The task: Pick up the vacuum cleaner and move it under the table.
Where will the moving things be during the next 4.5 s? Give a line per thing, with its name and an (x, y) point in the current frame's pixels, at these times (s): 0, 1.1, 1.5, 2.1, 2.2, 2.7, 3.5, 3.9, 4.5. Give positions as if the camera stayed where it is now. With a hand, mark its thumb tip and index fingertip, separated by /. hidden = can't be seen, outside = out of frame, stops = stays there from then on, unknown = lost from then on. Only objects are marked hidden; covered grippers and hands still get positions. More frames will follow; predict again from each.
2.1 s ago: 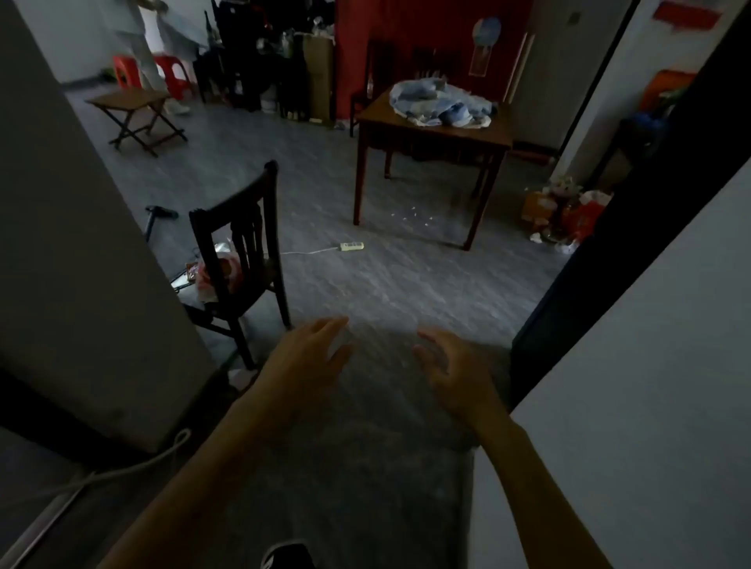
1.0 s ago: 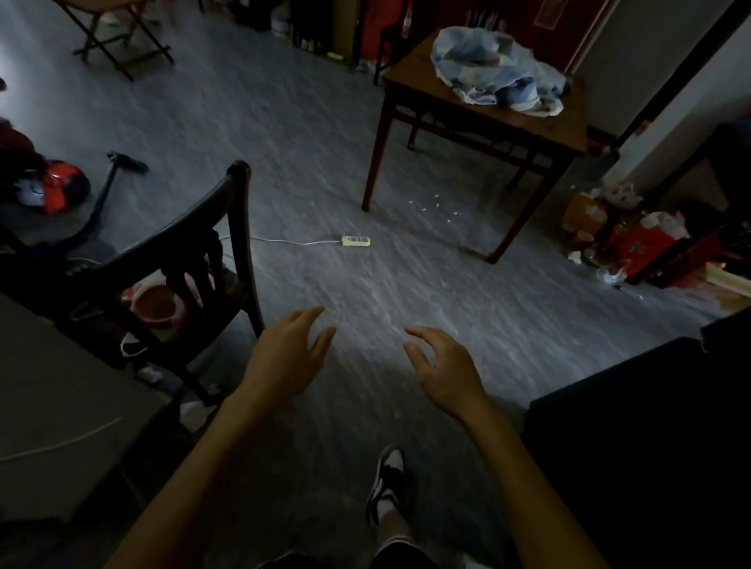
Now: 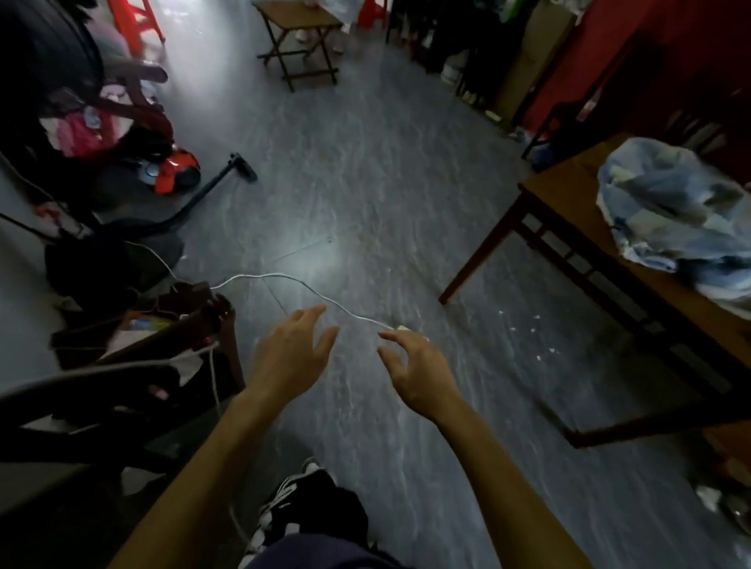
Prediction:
red vacuum cleaner body: (174, 172) (174, 172) (174, 172) (174, 172) (174, 172) (174, 172) (173, 168) (176, 166) (211, 118)
black vacuum wand with floor nozzle: (204, 191) (204, 191) (204, 191) (204, 191) (204, 191) (204, 191) (223, 181) (231, 180) (257, 111)
black power cord with plug: hidden hidden hidden hidden hidden (164, 141) (164, 141) (164, 141) (198, 81)
left hand: (336, 325)/(322, 302) (287, 114)/(276, 111) (228, 75)/(219, 75) (195, 41)/(186, 43) (192, 39)/(183, 41) (169, 77)/(162, 80) (158, 145)/(154, 138) (160, 141)/(161, 138) (198, 86)/(197, 80)
right hand: (380, 346)/(380, 332) (324, 116)/(318, 117) (268, 78)/(266, 81) (223, 46)/(222, 50) (217, 46)/(216, 51) (185, 90)/(186, 96) (203, 179)/(220, 179) (210, 178)/(221, 184) (239, 107)/(245, 110)

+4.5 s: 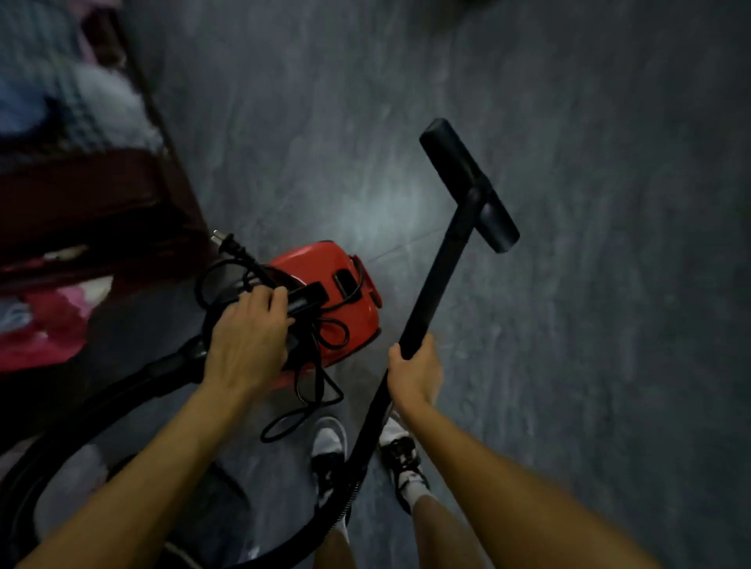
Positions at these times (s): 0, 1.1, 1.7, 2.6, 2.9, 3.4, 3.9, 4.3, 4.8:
red vacuum cleaner body: (305, 311) outside outside outside outside outside outside outside outside
black vacuum wand with floor nozzle: (432, 293) hidden hidden outside outside outside outside outside outside
black power cord with plug: (276, 305) hidden hidden outside outside outside outside outside outside

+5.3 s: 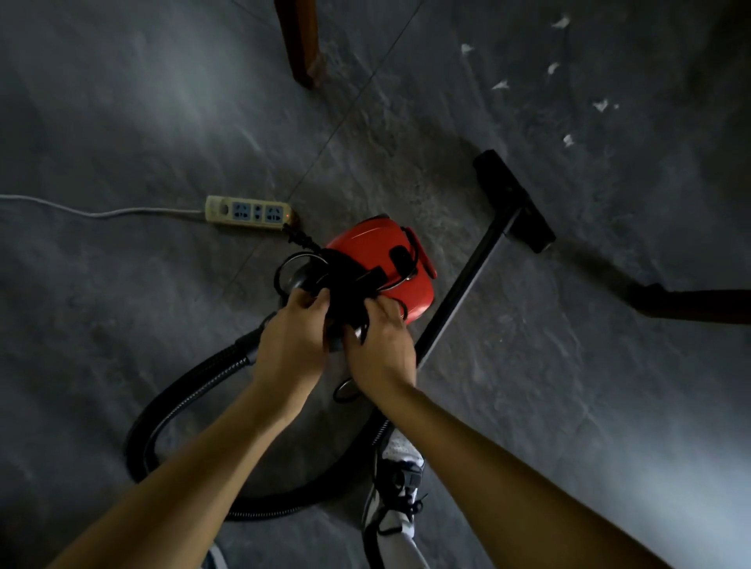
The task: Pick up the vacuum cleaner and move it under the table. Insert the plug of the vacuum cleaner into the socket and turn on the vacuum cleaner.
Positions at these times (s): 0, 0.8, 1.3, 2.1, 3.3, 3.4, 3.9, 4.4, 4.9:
black power cord with plug: (334, 287) (435, 375) (413, 294) (227, 75) (276, 227) (269, 228) (264, 227) stops
left hand: (332, 312)/(336, 301) (323, 317)/(329, 293) (371, 282)/(391, 266) (159, 156)/(188, 184) (200, 223)/(208, 228) (199, 225)/(207, 229) (197, 223)/(205, 230) (199, 239)/(209, 248) (389, 262)/(398, 245)
right hand: (349, 322)/(361, 298) (448, 398)/(456, 384) (435, 322)/(438, 329) (203, 27)/(213, 21) (255, 216)/(261, 214) (249, 217)/(253, 212) (233, 206)/(232, 200) (218, 209)/(224, 195) (468, 289)/(460, 287)

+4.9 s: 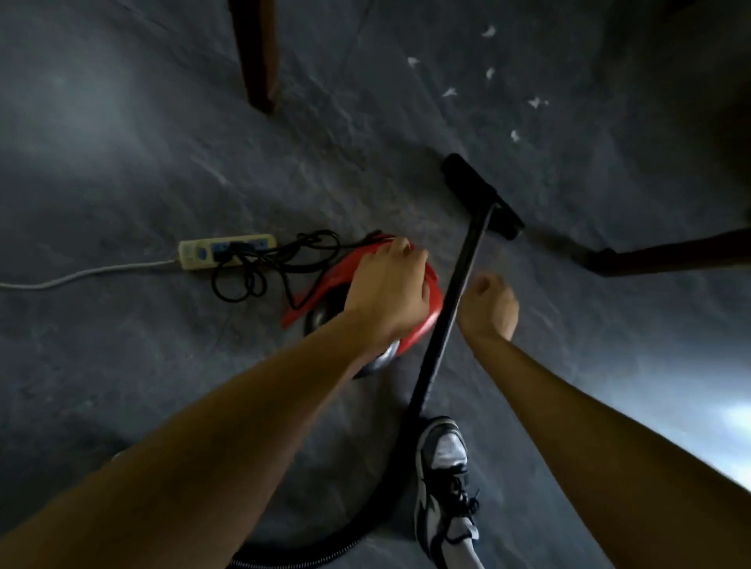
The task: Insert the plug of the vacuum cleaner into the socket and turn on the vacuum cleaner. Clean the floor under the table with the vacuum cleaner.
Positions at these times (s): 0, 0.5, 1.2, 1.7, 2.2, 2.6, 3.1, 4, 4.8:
black vacuum wand with floor nozzle: (452, 305) (455, 294) (511, 213) (532, 131) (498, 128) (499, 122) (480, 116) (494, 94) (551, 69)
left hand: (423, 276)/(422, 258) (418, 295)/(409, 257) (422, 273)/(384, 247) (472, 207)/(451, 206) (475, 150)/(456, 125) (467, 144)/(455, 124) (451, 148)/(440, 144) (443, 128)/(435, 126) (465, 127)/(457, 120)
right hand: (483, 285)/(472, 284) (432, 336)/(450, 328) (498, 264)/(511, 256) (521, 160)/(531, 162) (493, 146)/(495, 151) (489, 142)/(491, 144) (469, 141)/(470, 145) (480, 117)/(487, 119) (538, 75)/(541, 84)

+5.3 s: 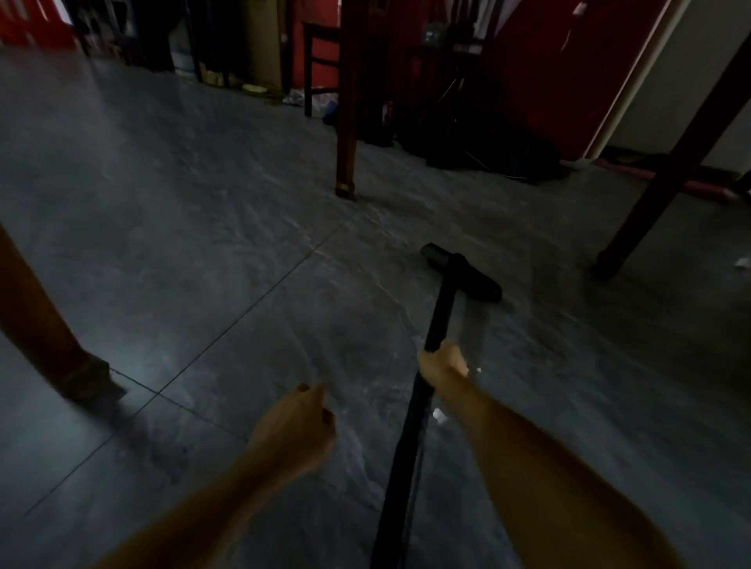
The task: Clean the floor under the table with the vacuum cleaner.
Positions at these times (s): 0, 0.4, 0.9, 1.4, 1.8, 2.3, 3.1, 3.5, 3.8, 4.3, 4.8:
black vacuum wand with floor nozzle: (438, 328) (447, 329) (460, 331) (425, 341) (459, 349) (396, 457) (500, 500) (398, 549) (404, 507) (309, 461) (331, 331)
left hand: (326, 401)/(326, 393) (330, 413)/(330, 399) (349, 395)/(352, 390) (361, 408)/(362, 409) (348, 413)/(347, 408) (350, 483)/(349, 493) (365, 545)/(370, 537) (357, 530)/(366, 512) (302, 511)/(312, 499) (299, 477)/(296, 489) (212, 420)/(208, 428)

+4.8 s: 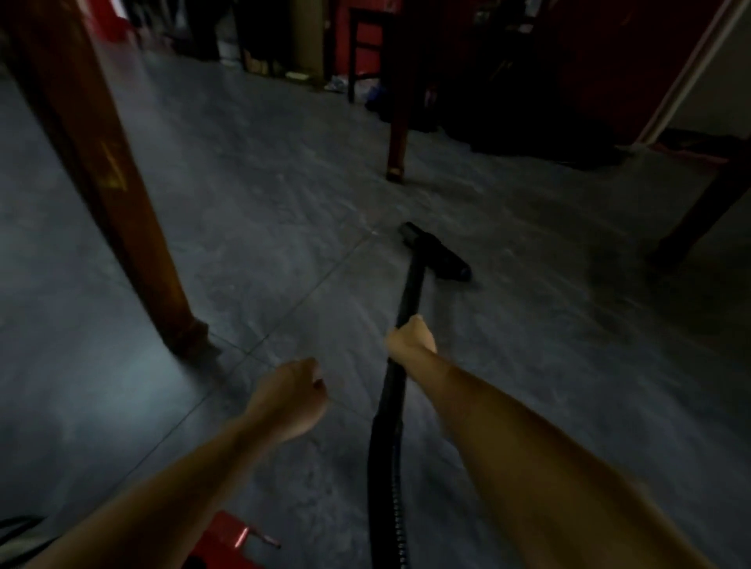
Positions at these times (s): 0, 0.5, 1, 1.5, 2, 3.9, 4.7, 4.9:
black vacuum wand with floor nozzle: (410, 303) (408, 293) (331, 321) (312, 374) (434, 406) (607, 326) (485, 283) (407, 290)
left hand: (319, 373)/(314, 380) (317, 358)/(313, 353) (320, 341)/(315, 342) (302, 376)/(296, 401) (380, 385)/(372, 407) (514, 354)/(495, 339) (383, 309)/(374, 321) (358, 323)/(359, 321)
right hand: (396, 328)/(416, 322) (395, 314)/(412, 312) (346, 358)/(357, 336) (334, 438)/(351, 401) (432, 461)/(453, 435) (601, 343)/(601, 349) (471, 303)/(485, 308) (407, 309)/(415, 310)

